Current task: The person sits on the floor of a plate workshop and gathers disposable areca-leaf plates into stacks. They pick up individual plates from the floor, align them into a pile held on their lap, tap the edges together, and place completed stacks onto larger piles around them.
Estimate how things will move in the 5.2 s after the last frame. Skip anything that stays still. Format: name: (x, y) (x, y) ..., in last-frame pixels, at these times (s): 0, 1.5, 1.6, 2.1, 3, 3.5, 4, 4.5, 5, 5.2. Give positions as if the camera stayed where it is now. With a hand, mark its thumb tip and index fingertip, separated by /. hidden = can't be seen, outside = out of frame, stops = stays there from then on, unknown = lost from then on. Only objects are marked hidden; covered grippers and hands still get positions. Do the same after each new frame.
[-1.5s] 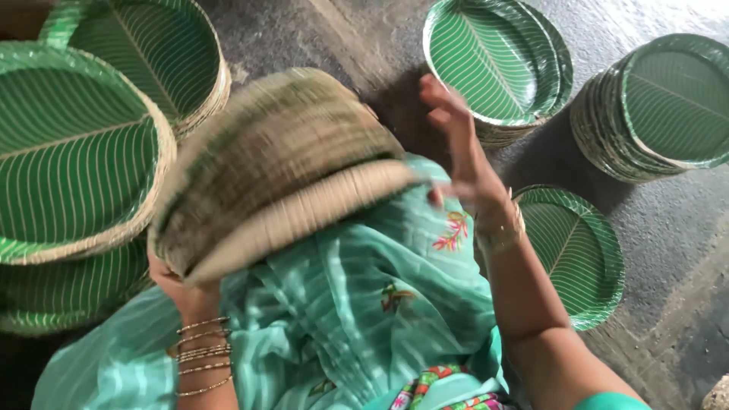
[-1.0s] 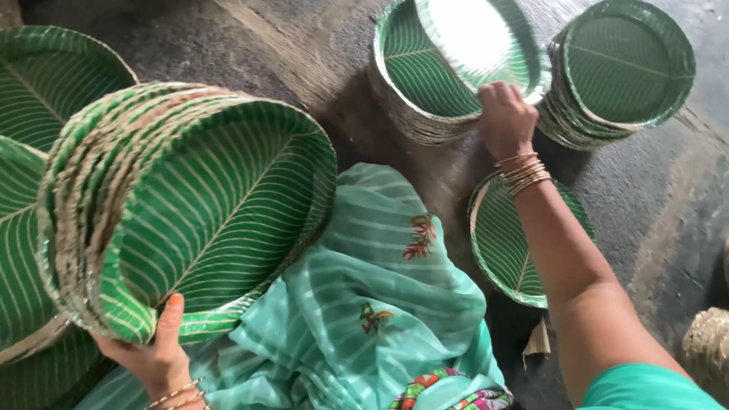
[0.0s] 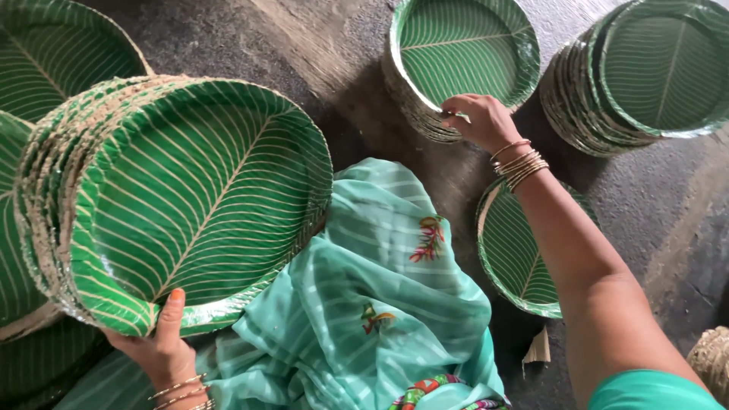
stack of green leaf-pattern plates: (182, 205) (256, 302) (257, 305) (258, 310) (253, 318) (245, 328) (236, 333) (234, 337) (234, 344) (231, 347)
green leaf-pattern plate: (465, 48) (466, 66) stops
left hand: (179, 293)/(104, 281) (222, 338)/(163, 313) (218, 337)/(162, 311) (195, 325)/(166, 305) (193, 326)/(166, 306) (210, 329)/(169, 307) (217, 335)/(169, 309) (223, 340)/(169, 310) stops
right hand: (447, 120)/(446, 109) (380, 284)/(399, 271) (375, 300)/(392, 291) (368, 322)/(362, 302) (369, 333)/(338, 299) (374, 337)/(312, 303) (377, 338)/(315, 303) (371, 336)/(317, 305) (352, 357)/(289, 297) (353, 353)/(292, 299)

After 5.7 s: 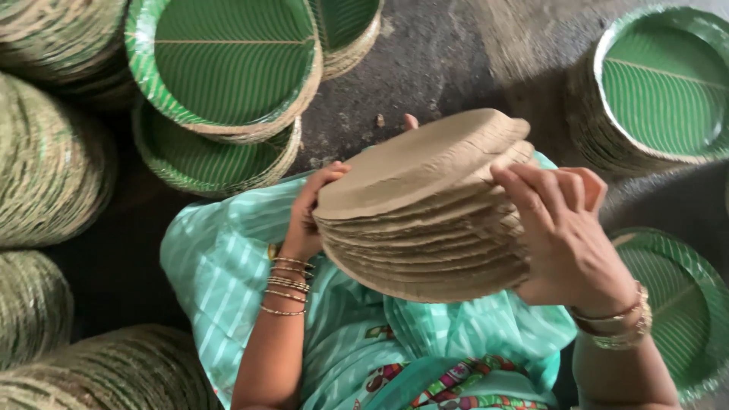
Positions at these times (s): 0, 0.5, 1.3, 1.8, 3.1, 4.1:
stack of green leaf-pattern plates: (424, 207) (457, 57) outside outside outside outside
stack of green leaf-pattern plates: (661, 91) (661, 91) (661, 91) (661, 91) (670, 70) (658, 67)
green leaf-pattern plate: (672, 82) (672, 82) (672, 82) (672, 82) (664, 66) hidden
left hand: (356, 215)/(341, 175) (368, 87)/(350, 72) outside/(335, 30) (330, 2)/(307, 35) (333, 131)/(335, 137) (360, 153)/(359, 156)
right hand: (514, 270)/(494, 174) (524, 147)/(574, 110) (498, 140)/(537, 102) (486, 135)/(511, 105) (696, 124)/(657, 115) (643, 119)/(638, 127)

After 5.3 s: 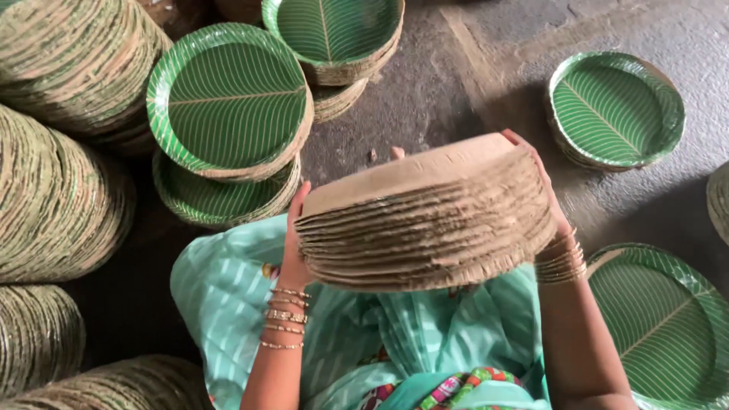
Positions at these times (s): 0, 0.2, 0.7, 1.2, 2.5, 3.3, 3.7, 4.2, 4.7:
stack of green leaf-pattern plates: (424, 213) (418, 189) (396, 165) (393, 170) (400, 182) (399, 198) (395, 206) (392, 207) (391, 215)
left hand: (334, 230)/(311, 191) (337, 222)/(310, 181) (308, 204)/(306, 184) (302, 206)/(302, 188) (300, 188)/(307, 172) (297, 178)/(307, 164) (294, 184)/(302, 172) (299, 184)/(305, 171) (302, 187)/(306, 177)
right hand: (518, 168)/(507, 143) (534, 176)/(515, 150) (474, 223)/(517, 202) (480, 236)/(489, 239) (459, 257)/(491, 226) (458, 261)/(482, 220) (448, 274)/(463, 213) (458, 270)/(472, 205) (455, 285)/(460, 200)

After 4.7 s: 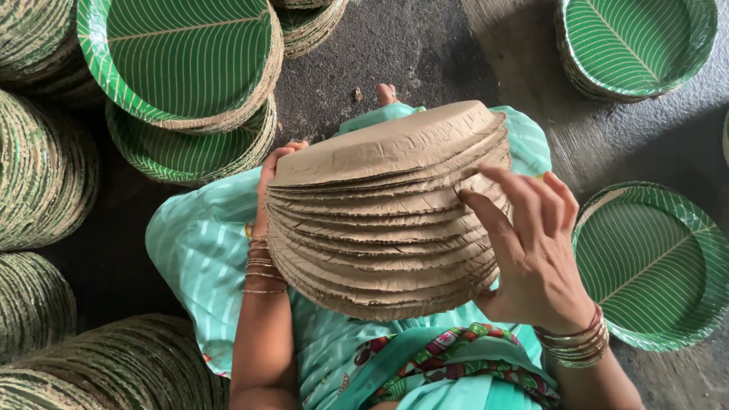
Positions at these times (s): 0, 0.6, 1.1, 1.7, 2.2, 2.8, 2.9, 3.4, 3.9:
stack of green leaf-pattern plates: (387, 211) (387, 185) (409, 102) outside outside outside (718, 182) (464, 158) (443, 204)
thin bunch of green leaf-pattern plates: hidden (388, 93) outside outside (687, 30) (728, 69) stops
left hand: (286, 164)/(290, 152) (273, 153)/(279, 133) (224, 87)/(263, 72) (429, 27)/(412, 9) (592, 76)/(562, 28) (637, 106)/(615, 95) (640, 111)/(617, 100) (469, 211)/(470, 198) (362, 197)/(370, 180)
right hand: (459, 281)/(468, 190) (490, 229)/(497, 129) (516, 133)/(541, 41) (698, 238)/(700, 222) (694, 344)/(697, 332) (696, 304)/(696, 295) (658, 277)/(705, 276) (617, 200)/(596, 161) (599, 290)/(625, 272)

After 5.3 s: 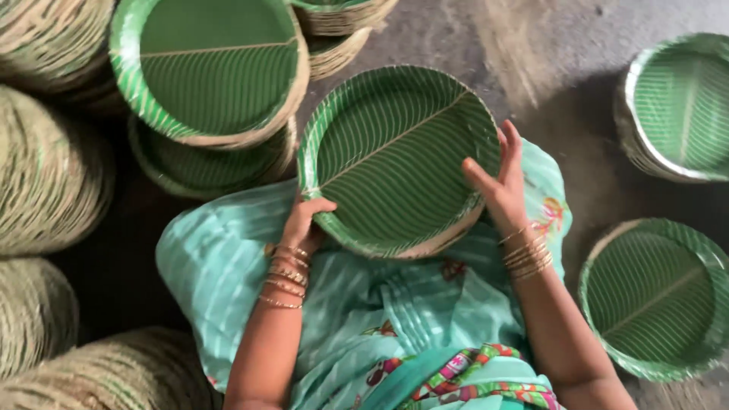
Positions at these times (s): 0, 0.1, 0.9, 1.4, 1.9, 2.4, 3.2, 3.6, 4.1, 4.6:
stack of green leaf-pattern plates: (399, 162) (393, 154) (398, 142) (385, 190) (378, 197) (351, 178) (334, 174) (327, 188) (322, 194) (322, 194)
green leaf-pattern plate: (399, 157) (392, 151) (394, 139) (378, 188) (370, 192) (338, 179) (318, 174) (313, 168) (398, 112) (526, 117)
left hand: (331, 203)/(328, 185) (327, 205)/(321, 171) (329, 187)/(317, 157) (303, 229)/(295, 194) (277, 199)/(258, 189) (264, 244)/(243, 224) (274, 252)/(264, 228) (280, 246)/(251, 217) (380, 218)/(319, 145) (510, 290)/(488, 203)
right hand: (472, 163)/(501, 122) (477, 146)/(487, 117) (474, 142)/(465, 120) (467, 190)/(456, 167) (458, 187)/(470, 157) (388, 265)/(379, 253) (343, 256)/(338, 249) (353, 238)/(346, 235) (469, 141)/(454, 143) (565, 178)/(602, 165)

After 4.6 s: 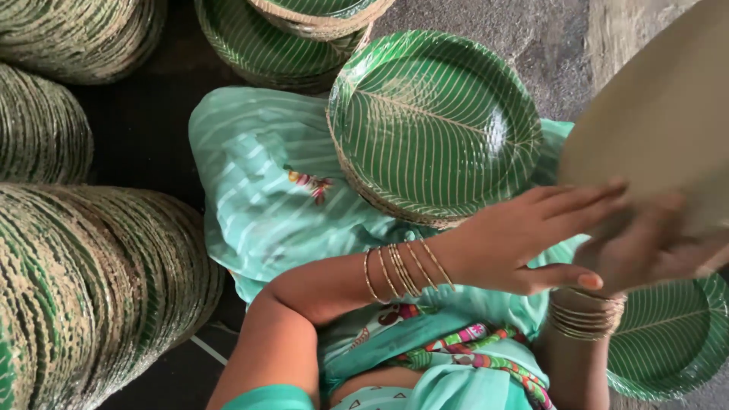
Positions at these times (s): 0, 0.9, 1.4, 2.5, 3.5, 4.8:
green leaf-pattern plate: (661, 125) (708, 175) (424, 116) (594, 128) outside (562, 59)
green leaf-pattern plate: (435, 123) (440, 82) (213, 8) (678, 122) (436, 4) (429, 127)
left hand: (587, 287)/(610, 195) (460, 136)/(455, 133) (108, 41)/(125, 23) (501, 231)/(520, 167) (302, 99)/(271, 42) (333, 132)/(281, 102)
right hand: (678, 199)/(715, 199) outside (443, 199)/(421, 187) (479, 252)/(486, 231) (670, 286)/(681, 253) (587, 102)/(627, 101)

